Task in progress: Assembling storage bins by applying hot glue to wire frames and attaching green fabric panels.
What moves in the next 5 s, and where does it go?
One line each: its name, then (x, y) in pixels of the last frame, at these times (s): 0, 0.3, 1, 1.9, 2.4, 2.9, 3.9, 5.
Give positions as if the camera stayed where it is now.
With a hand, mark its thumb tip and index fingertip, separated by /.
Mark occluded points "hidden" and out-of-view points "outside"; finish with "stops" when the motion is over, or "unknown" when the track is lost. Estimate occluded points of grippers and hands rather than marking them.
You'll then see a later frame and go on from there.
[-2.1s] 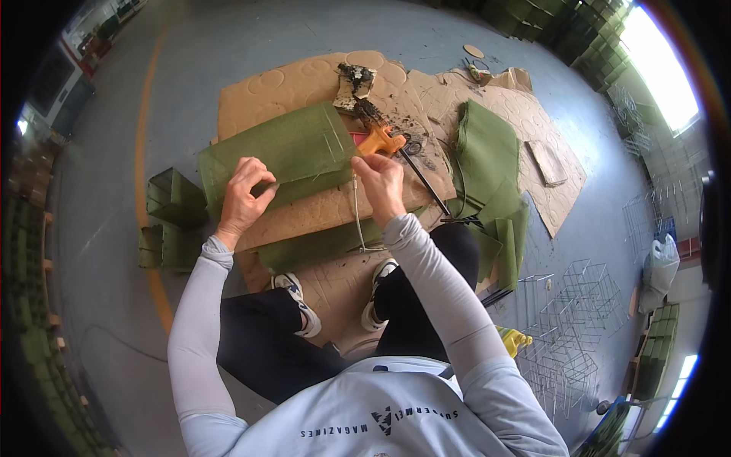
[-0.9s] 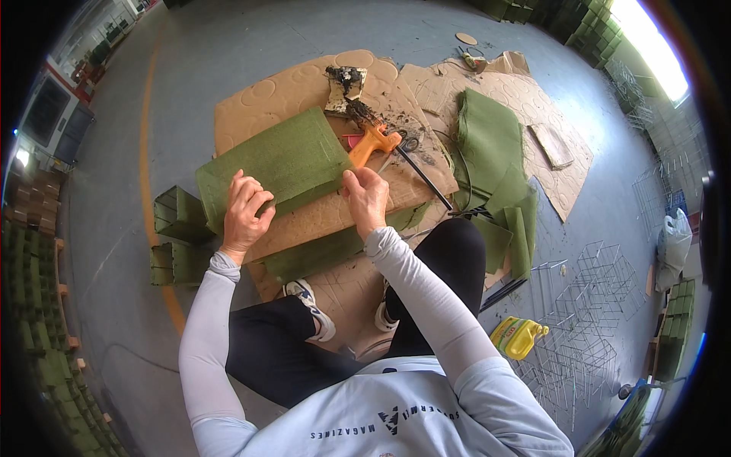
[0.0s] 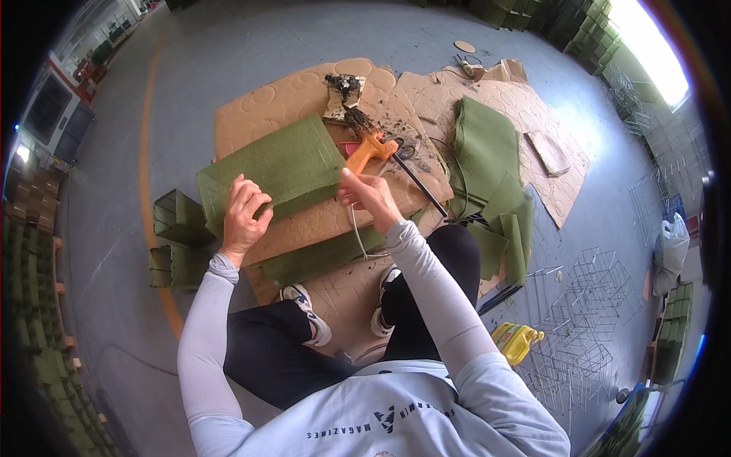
right hand: (346, 170)/(345, 183) (338, 176)/(337, 182) (340, 177)/(339, 180) (339, 179)/(340, 184) (341, 178)/(341, 182) (347, 173)/(346, 170) (318, 213)/(326, 142) (311, 224)/(317, 151)

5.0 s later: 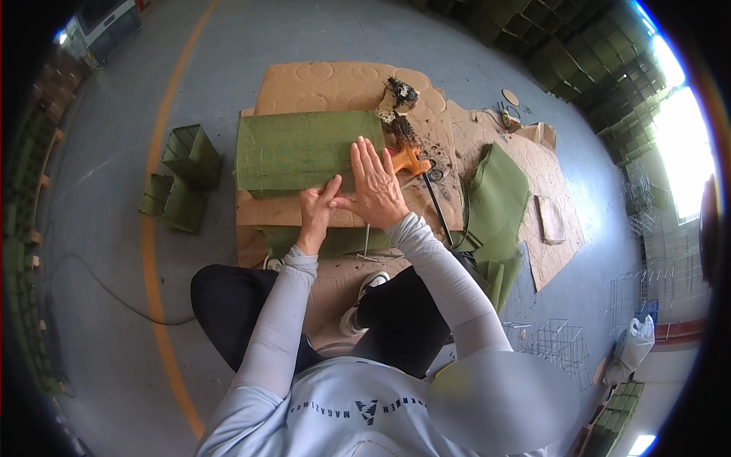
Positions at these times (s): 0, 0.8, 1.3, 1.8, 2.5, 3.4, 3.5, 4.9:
left hand: (337, 177)/(337, 199) (335, 176)/(337, 198) (318, 183)/(311, 213) (321, 178)/(325, 198) (312, 183)/(314, 202) (303, 181)/(306, 201) (300, 180)/(306, 199) (286, 178)/(294, 203)
right hand: (329, 207)/(360, 143) (318, 204)/(351, 142) (312, 206)/(345, 144) (313, 205)/(346, 145) (300, 206)/(330, 142) (295, 207)/(322, 142) (287, 209)/(311, 146) (319, 194)/(351, 139)

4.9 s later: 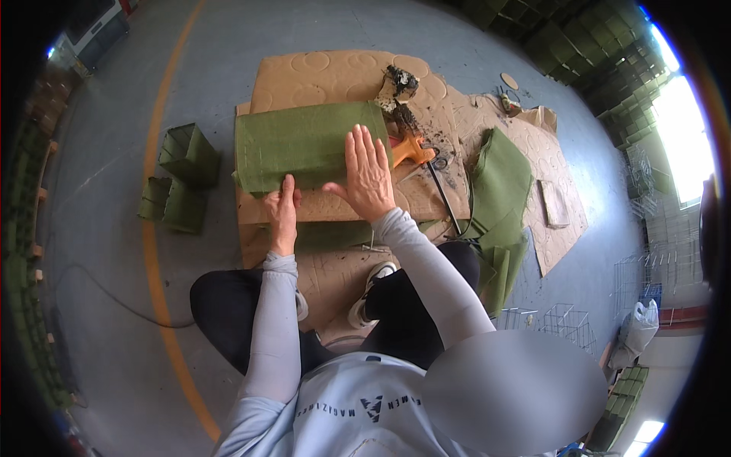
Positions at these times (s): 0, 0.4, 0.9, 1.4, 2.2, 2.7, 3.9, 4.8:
green fabric-covered bin: (312, 146) (309, 146) (310, 141) (307, 134) (298, 135) stops
orange hot glue gun: (411, 144) (411, 144) (411, 144) (412, 151) (423, 142) (446, 186) (319, 205) (317, 209)
left hand: (288, 175)/(297, 200) (287, 176)/(296, 200) (292, 171)/(301, 192) (261, 204)/(251, 184) (251, 171)/(252, 165) (253, 156)/(251, 153) stops
right hand: (323, 190)/(353, 133) (342, 177)/(366, 131) (376, 142)/(371, 143) (413, 143)/(416, 162) (410, 145)/(407, 142) (434, 199)/(427, 177) (310, 230)/(305, 223) (308, 230)/(304, 222)

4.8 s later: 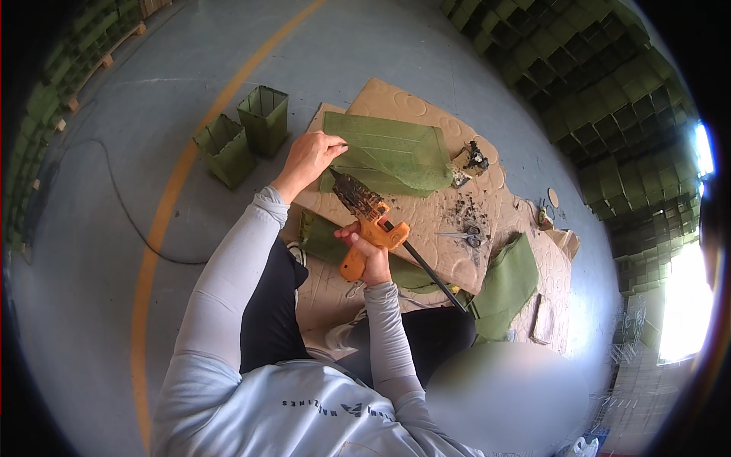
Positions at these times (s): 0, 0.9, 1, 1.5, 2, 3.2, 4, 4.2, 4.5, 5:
orange hot glue gun: (373, 223) (385, 226) (383, 225) (382, 224) (386, 226) (395, 227) (398, 229) (395, 228) (389, 227) (387, 227)
right hand: (352, 236)/(351, 229) (362, 234)/(360, 229) (361, 234)/(359, 229) (358, 234)/(356, 228) (365, 236)/(363, 229) (372, 236)/(370, 230) (375, 235)/(373, 230) (373, 236)/(372, 230) (367, 236)/(365, 230) (366, 236)/(364, 231)

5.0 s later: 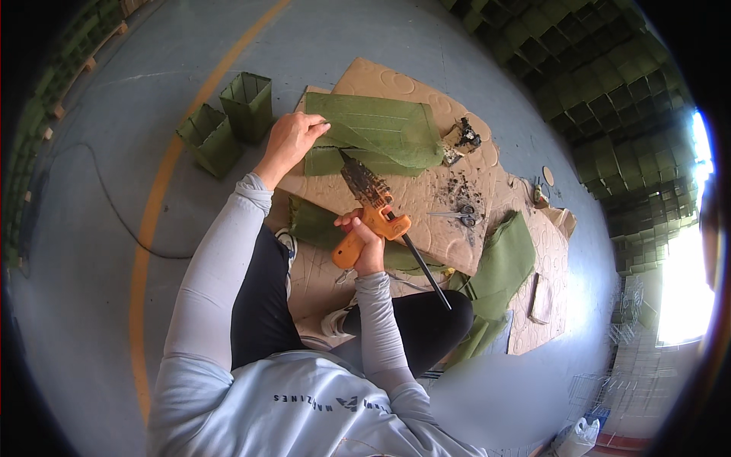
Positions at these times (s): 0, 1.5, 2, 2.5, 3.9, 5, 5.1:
orange hot glue gun: (377, 210) (377, 214) (376, 214) (371, 212) (453, 191) stops
left hand: (327, 125)/(320, 127) (327, 127)/(320, 128) (328, 126)/(318, 128) (328, 124)/(318, 127) (313, 148)/(314, 142) (306, 156)/(308, 150) (295, 157)/(297, 150)
right hand: (355, 220)/(353, 215) (355, 220)/(352, 216) (352, 221)/(348, 216) (348, 220)/(344, 215) (457, 182)/(442, 174) (445, 164)/(420, 173) (451, 173)/(429, 175)

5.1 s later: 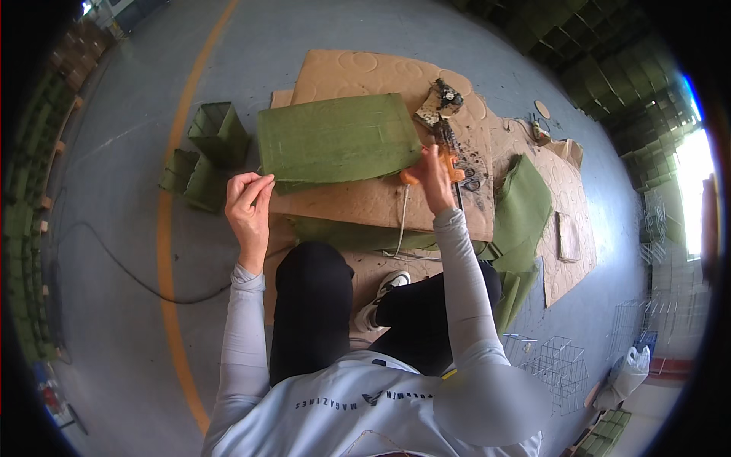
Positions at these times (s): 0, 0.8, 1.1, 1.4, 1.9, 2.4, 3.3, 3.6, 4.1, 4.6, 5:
left hand: (274, 179)/(273, 172) (324, 166)/(329, 173) (334, 169)/(338, 174) (334, 171)/(339, 178) (331, 169)/(338, 175) (298, 176)/(308, 197) (284, 179)/(291, 200) (283, 179)/(289, 199) (287, 186)/(295, 203) (284, 179)/(293, 195) (284, 180)/(290, 194)
right hand: (442, 143)/(420, 149) (342, 130)/(350, 104) (339, 129)/(349, 106) (337, 130)/(350, 107) (330, 132)/(343, 106) (323, 131)/(337, 109) (324, 131)/(337, 109) (325, 130)/(338, 108) (331, 140)/(344, 116) stops

